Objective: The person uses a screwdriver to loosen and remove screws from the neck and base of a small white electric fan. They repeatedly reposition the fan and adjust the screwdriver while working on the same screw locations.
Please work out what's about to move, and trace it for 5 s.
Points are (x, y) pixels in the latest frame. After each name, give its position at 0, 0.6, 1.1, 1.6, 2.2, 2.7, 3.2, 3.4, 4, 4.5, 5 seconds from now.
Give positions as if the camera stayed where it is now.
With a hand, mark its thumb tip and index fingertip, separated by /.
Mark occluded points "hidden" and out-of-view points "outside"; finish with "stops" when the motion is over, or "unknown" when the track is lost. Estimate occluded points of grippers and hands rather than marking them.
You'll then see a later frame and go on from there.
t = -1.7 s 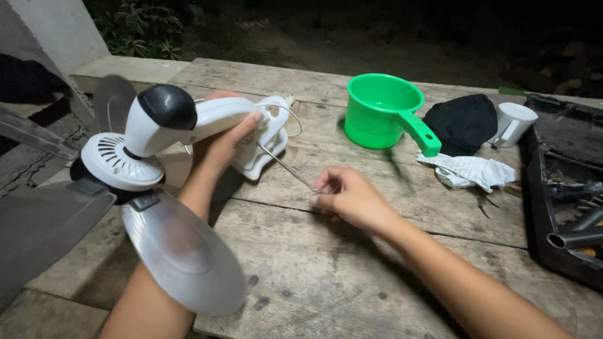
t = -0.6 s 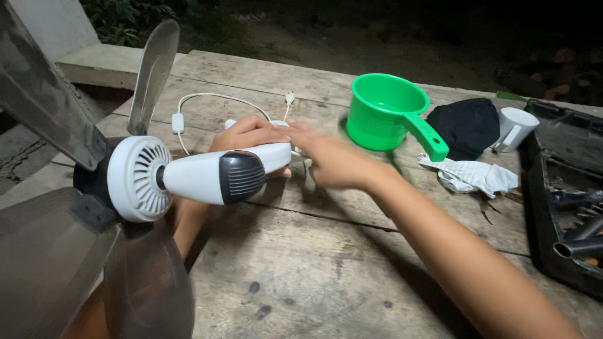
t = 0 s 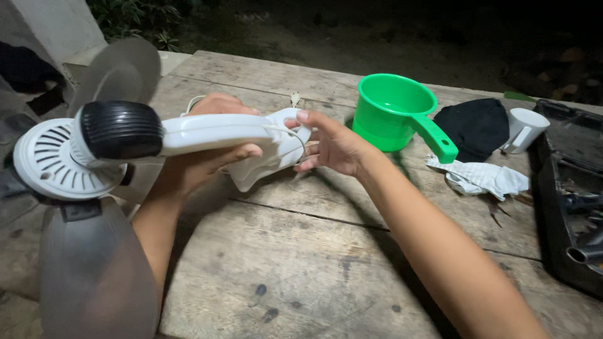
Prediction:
small white electric clip fan: (155, 135) (200, 151) (180, 143) (174, 134) (188, 131) (195, 137) (195, 138) (196, 138) (182, 134) stops
black-handled screwdriver: hidden hidden hidden (374, 183) (348, 189) (348, 191) (346, 192) (345, 192) (324, 183) (323, 186) (322, 180)
left hand: (262, 154)/(257, 124) (270, 147)/(260, 120) (258, 139)/(250, 124) (250, 123)/(239, 117) (265, 130)/(256, 126) (271, 136)/(259, 126) (271, 137)/(260, 127) (271, 139)/(260, 128) (254, 133)/(242, 120) (257, 135)/(243, 120) (258, 135)/(248, 113)
right hand: (303, 114)/(290, 123) (295, 109)/(292, 108) (311, 125)/(310, 122) (380, 204)/(389, 187) (374, 211)/(370, 194) (372, 212)/(369, 195) (371, 214)/(367, 197) (369, 213)/(366, 197) (337, 192)/(338, 190) (332, 197)/(333, 196) (341, 201)/(340, 176)

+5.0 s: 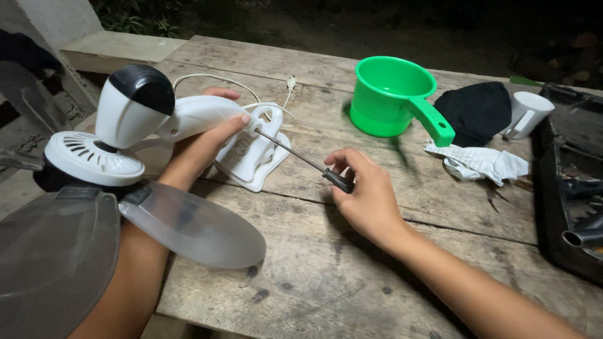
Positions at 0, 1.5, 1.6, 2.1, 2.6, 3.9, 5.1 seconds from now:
small white electric clip fan: (172, 122) (171, 123) (171, 123) (169, 124) (163, 133) (169, 142) (99, 158)
black-handled screwdriver: (309, 163) (306, 165) (308, 167) (308, 169) (308, 167) (303, 165) (270, 158)
left hand: (248, 120)/(238, 97) (244, 120)/(235, 102) (244, 121)/(236, 103) (243, 123)/(235, 104) (219, 221)/(232, 129) (207, 218)/(199, 184) (144, 229)/(154, 213)
right hand: (332, 186)/(331, 161) (327, 180)/(331, 180) (328, 173)/(328, 179) (331, 178)/(326, 167) (330, 173)/(328, 163) (321, 179)/(318, 172) (294, 179)/(291, 170)

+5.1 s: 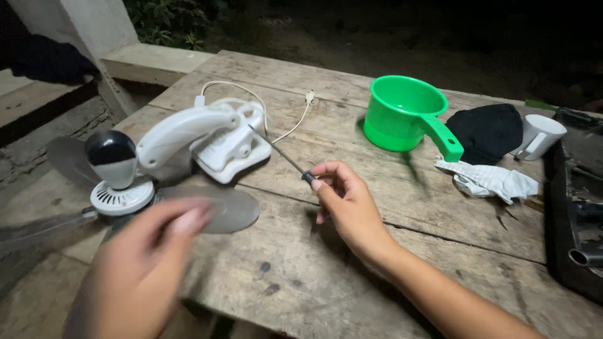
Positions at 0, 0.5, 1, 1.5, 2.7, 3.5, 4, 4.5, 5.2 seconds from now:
small white electric clip fan: (151, 153) (159, 144) (235, 119) (246, 114) (240, 109) stops
black-handled screwdriver: (294, 165) (316, 165) (345, 164) (371, 160) (348, 139) (346, 143) (347, 146) stops
left hand: (182, 218)/(189, 206) (244, 130)/(230, 113) (298, 125)/(301, 122) (297, 103)/(291, 90) (294, 97)/(293, 98) (295, 98)/(292, 99) stops
right hand: (314, 185)/(312, 177) (334, 184)/(331, 175) (361, 179)/(359, 168) (384, 177)/(379, 165) (360, 158)/(358, 146) (355, 163)/(355, 149) (360, 166)/(362, 147) (352, 166)/(357, 156) (361, 159)/(357, 166)

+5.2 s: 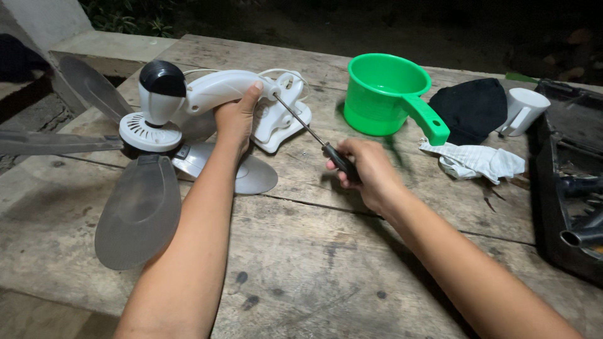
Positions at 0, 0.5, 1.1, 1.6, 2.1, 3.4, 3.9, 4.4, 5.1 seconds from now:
black-handled screwdriver: (318, 138) (310, 144) (317, 141) (316, 141) (316, 141) (309, 148) (311, 145) (312, 143) (307, 138)
left hand: (260, 86)/(256, 85) (260, 86)/(256, 86) (261, 87)/(257, 87) (260, 87)/(256, 86) (261, 87)/(256, 86) (263, 88)/(258, 88) (261, 88)/(257, 88) (261, 89)/(257, 88) (266, 104)/(260, 97)
right hand: (333, 148)/(330, 155) (324, 162)/(321, 162) (324, 162)/(330, 157) (330, 152)/(324, 165) (331, 151)/(324, 163) (324, 166)/(319, 168) (326, 163)/(318, 166) (329, 159)/(325, 158) (329, 152)/(331, 143)

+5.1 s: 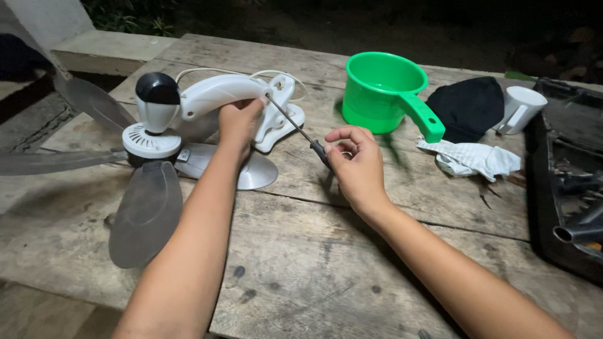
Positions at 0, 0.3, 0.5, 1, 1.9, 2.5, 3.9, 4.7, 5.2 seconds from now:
small white electric clip fan: (188, 105) (185, 108) (176, 108) (180, 108) (180, 108) (180, 108) (174, 101) (190, 109) (191, 111)
black-handled screwdriver: (305, 135) (304, 129) (298, 123) (292, 116) (292, 113) (287, 106) (274, 135) (337, 131) (326, 128)
left hand: (265, 101)/(259, 94) (271, 110)/(256, 94) (275, 107)/(254, 91) (298, 116)/(299, 124) (303, 122)/(303, 112) (300, 123)/(304, 112) (181, 70)/(202, 75) (219, 83)/(220, 79) (219, 81)/(220, 78)
right hand: (327, 149)/(329, 140) (325, 141)/(330, 134) (318, 135)/(326, 126) (307, 136)/(316, 122) (324, 130)/(325, 134) (324, 129)/(324, 126) (314, 129)/(316, 124) (377, 149)/(386, 149) (366, 147)/(376, 148)

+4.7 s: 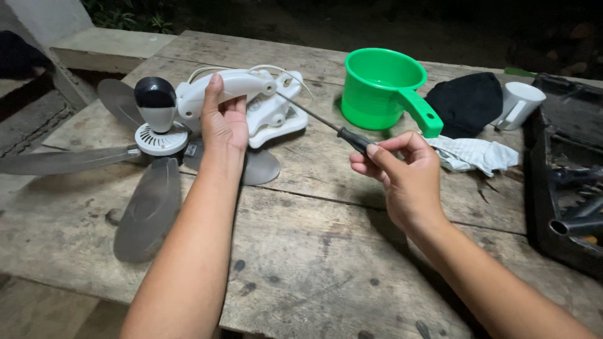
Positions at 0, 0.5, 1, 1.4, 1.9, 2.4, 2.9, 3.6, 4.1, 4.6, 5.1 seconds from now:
small white electric clip fan: (187, 105) (187, 107) (187, 107) (190, 106) (191, 107) (192, 108) (189, 109) (193, 107) (194, 108) (194, 107) (197, 87)
black-handled screwdriver: (333, 127) (322, 124) (319, 124) (312, 132) (312, 126) (311, 129) (309, 123) (312, 127) (313, 124) (308, 131) (315, 130)
left hand: (215, 80)/(217, 76) (216, 78)/(217, 75) (216, 78)/(217, 75) (219, 78)/(220, 75) (220, 80)/(219, 76) (222, 81)/(221, 77) (221, 82)/(221, 78) (222, 81)/(222, 78) (224, 82)/(225, 78) (227, 82)/(228, 74) (246, 69)/(229, 47)
right hand: (372, 145)/(381, 145) (361, 143)/(371, 144) (359, 143)/(367, 147) (334, 160)/(330, 150) (332, 147)/(331, 133) (329, 144)/(325, 138) (324, 140)/(330, 133) (321, 137)/(326, 139) (325, 141)/(330, 135) (316, 142)/(316, 150) (317, 144)/(312, 150)

